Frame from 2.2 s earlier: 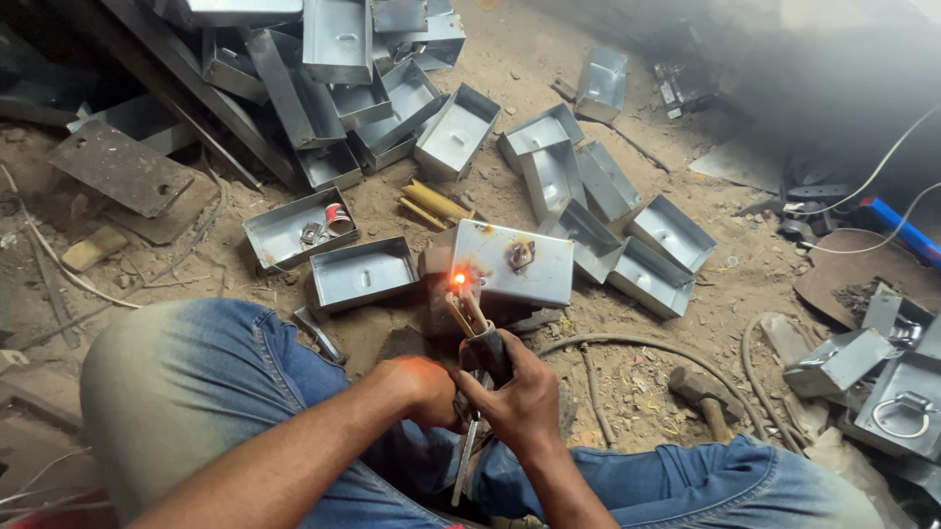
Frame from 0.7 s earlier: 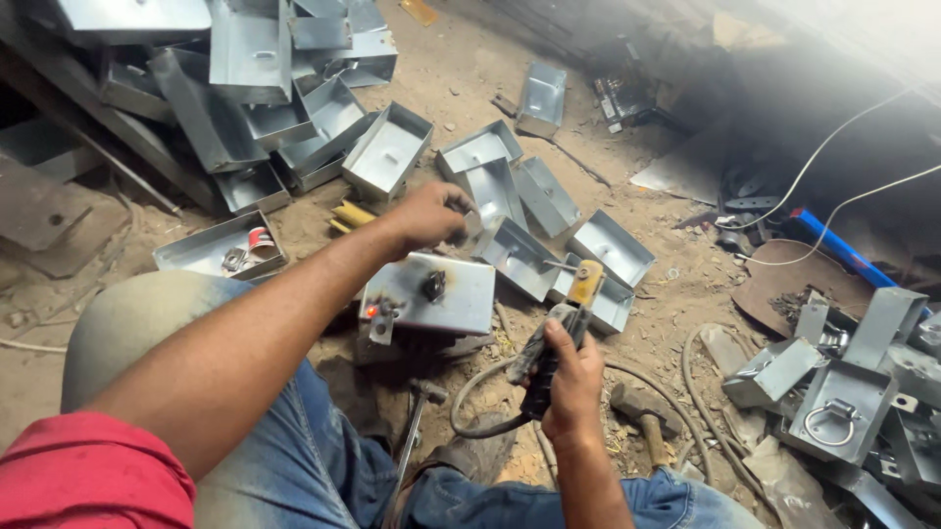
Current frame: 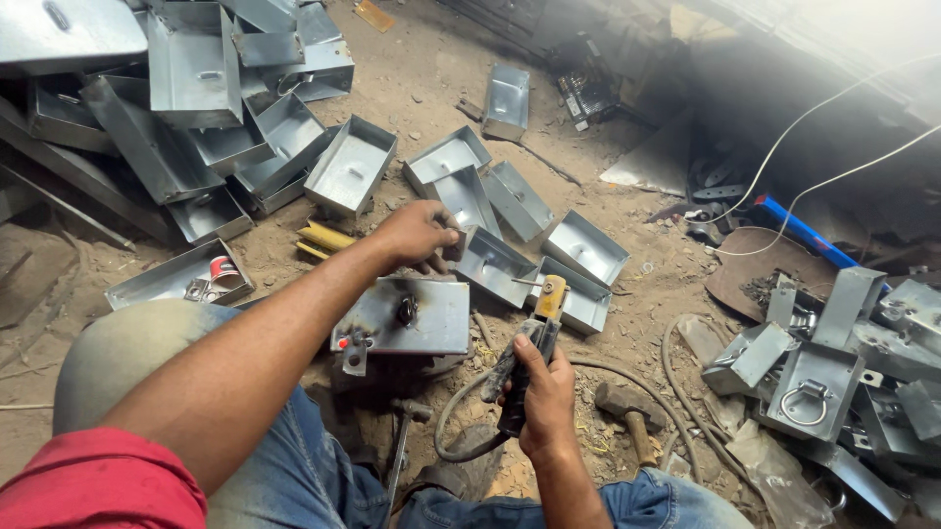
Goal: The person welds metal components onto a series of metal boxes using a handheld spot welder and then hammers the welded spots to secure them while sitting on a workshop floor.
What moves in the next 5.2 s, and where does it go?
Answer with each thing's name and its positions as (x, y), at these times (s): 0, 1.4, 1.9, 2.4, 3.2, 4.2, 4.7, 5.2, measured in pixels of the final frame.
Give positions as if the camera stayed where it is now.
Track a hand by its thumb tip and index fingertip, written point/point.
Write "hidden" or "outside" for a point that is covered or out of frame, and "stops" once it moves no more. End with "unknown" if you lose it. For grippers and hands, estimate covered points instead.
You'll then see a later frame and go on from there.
welding electrode holder with yellow jaws: (535, 345) (516, 348) (510, 348) (504, 348) (499, 347) stops
small metal tab with hole: (454, 245) (449, 279) stops
left hand: (456, 235)/(455, 235) (450, 270)/(453, 256) (452, 269)/(457, 261) (451, 271)/(455, 259) (447, 271)/(454, 261) (451, 265)/(454, 256) (458, 252)/(452, 254) (459, 247)/(453, 253)
right hand: (521, 338)/(521, 347) (497, 345)/(502, 353) (483, 349)/(495, 354) (475, 351)/(488, 356) (467, 353)/(485, 358) stops

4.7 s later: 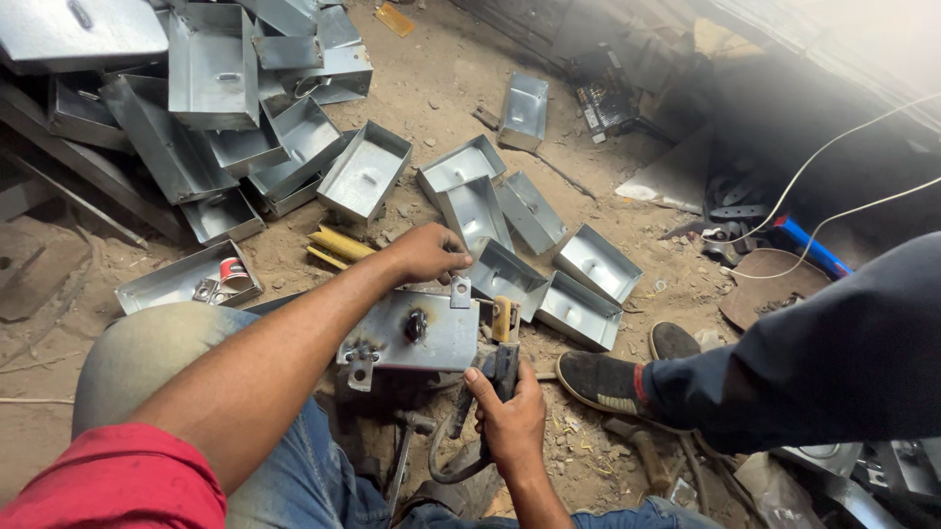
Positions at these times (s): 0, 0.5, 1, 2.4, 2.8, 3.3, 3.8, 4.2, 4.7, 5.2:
left hand: (469, 262)/(463, 263) (471, 257)/(464, 262) (472, 253)/(464, 261) (474, 246)/(466, 259) (473, 245)/(464, 258) (473, 244)/(466, 259) (475, 244)/(457, 239) (475, 244)/(462, 260) (470, 238)/(460, 257) (456, 285)/(460, 272)

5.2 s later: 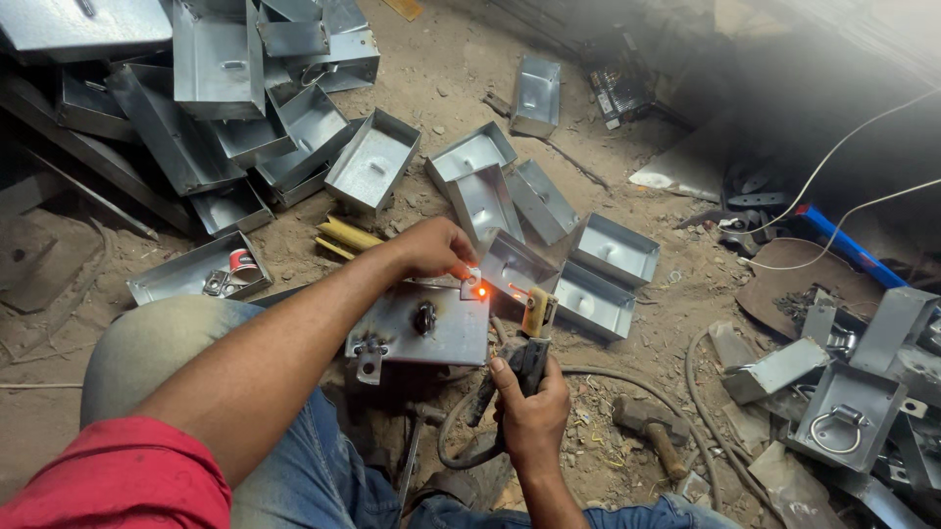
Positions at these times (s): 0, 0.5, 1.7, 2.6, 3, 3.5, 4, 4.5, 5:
welding electrode holder with yellow jaws: (528, 357) (526, 357) (490, 363) (486, 365) (486, 364) (487, 364) (517, 366) (515, 376) (506, 376)
left hand: (467, 276)/(471, 263) (468, 280)/(472, 267) (391, 168)/(389, 155) (384, 166)/(382, 155) stops
right hand: (496, 360)/(510, 370) (494, 361)/(509, 372) (473, 387)/(501, 345) (468, 390)/(499, 348) (465, 388)/(493, 350) (466, 388)/(502, 343) (491, 383)/(519, 357) (485, 396)/(526, 366) (478, 395)/(517, 364)

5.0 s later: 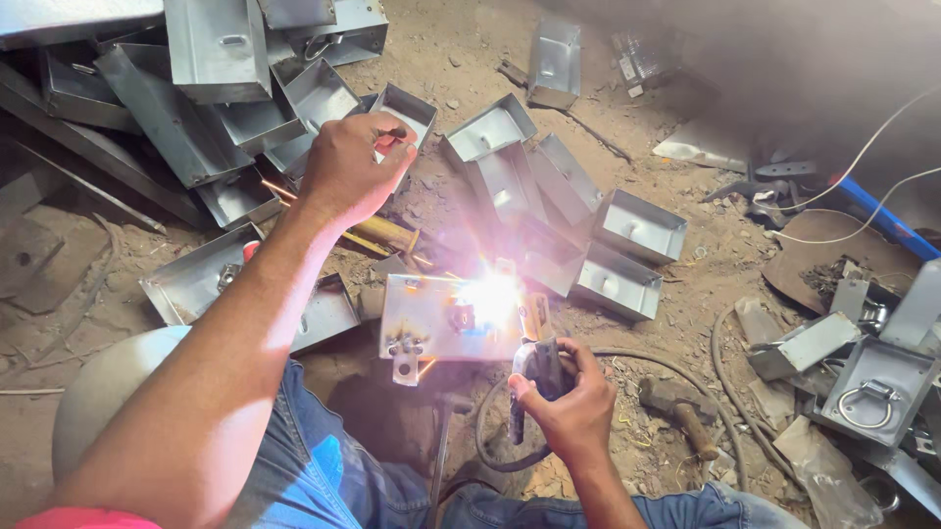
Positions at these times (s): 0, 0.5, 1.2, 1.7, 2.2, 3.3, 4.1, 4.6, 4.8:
welding electrode holder with yellow jaws: (543, 360) (552, 359) (545, 355) (580, 352) (583, 352) (592, 350) (574, 345) (603, 362) (587, 377)
left hand: (412, 148)/(408, 137) (409, 149)/(406, 136) (412, 152)/(408, 137) (412, 151)/(409, 140) (413, 152)/(409, 142) (385, 167)/(382, 151) (384, 188)/(379, 172) (381, 175)/(379, 156) (382, 174)/(380, 155)
right hand: (515, 380)/(552, 347) (525, 378)/(552, 349) (519, 375)/(555, 345) (550, 363)/(582, 341) (551, 362)/(586, 340) (563, 354)/(591, 334) (549, 356)/(576, 333) (584, 343)/(592, 349) (575, 357)/(577, 360)

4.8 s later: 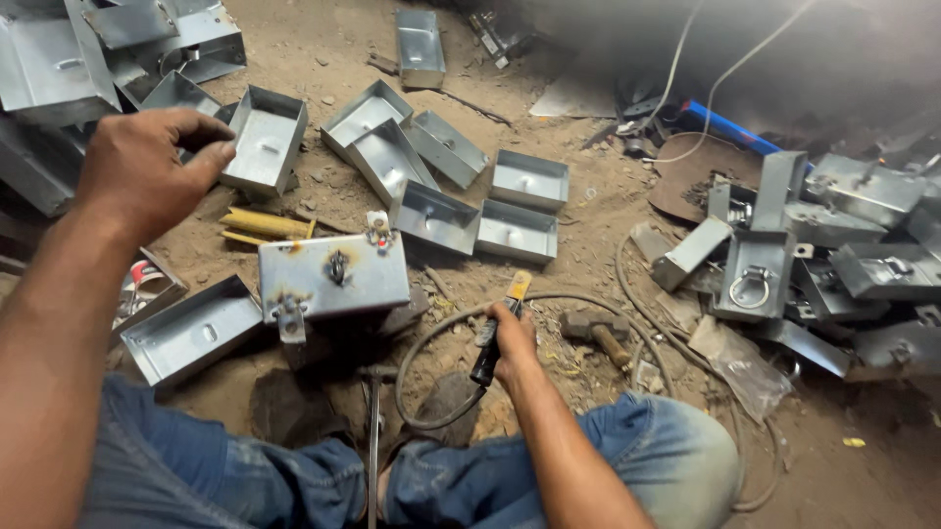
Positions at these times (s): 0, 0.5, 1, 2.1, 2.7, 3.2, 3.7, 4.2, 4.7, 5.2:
welding electrode holder with yellow jaws: (501, 323) (512, 379) (479, 416) stops
left hand: (228, 153)/(225, 136) (201, 167)/(199, 152) (222, 184)/(222, 171) (217, 184)/(216, 170) (211, 186)/(211, 172) (211, 185)/(211, 171) (249, 236)/(251, 225) (288, 263)/(302, 272) (291, 250)/(303, 267) (288, 260)/(294, 260)
right hand: (489, 310)/(494, 313) (521, 326)/(524, 330) (485, 291)/(487, 283) (442, 285)/(427, 294) (442, 281)/(427, 292) (440, 281)/(425, 290) (439, 282)/(427, 281) (438, 282)/(426, 281) (430, 281)/(423, 276) (440, 278)/(429, 282)

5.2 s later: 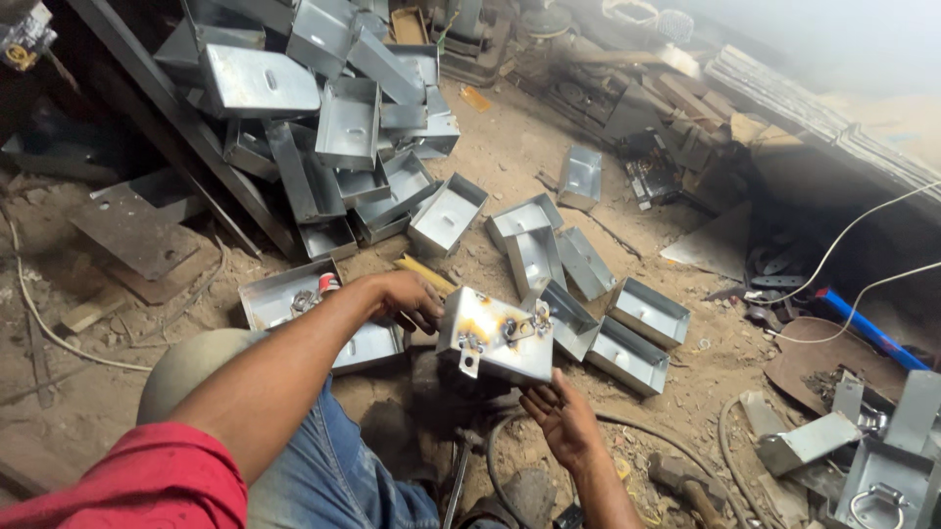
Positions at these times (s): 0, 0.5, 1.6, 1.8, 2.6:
galvanized metal box with welded fittings: (496, 338) (500, 334) (548, 320) (553, 326) (542, 306)
small metal tab with hole: (541, 316) (543, 317) (601, 332) (613, 340) (634, 278)
left hand: (441, 314)/(442, 315) (448, 313)/(448, 313) (511, 304)/(515, 295) (520, 307)/(524, 294) (465, 274)/(484, 276)
right hand: (558, 372)/(543, 372) (550, 377)/(540, 370) (593, 369)/(570, 363) (604, 364)/(579, 355) (655, 375)/(637, 339)

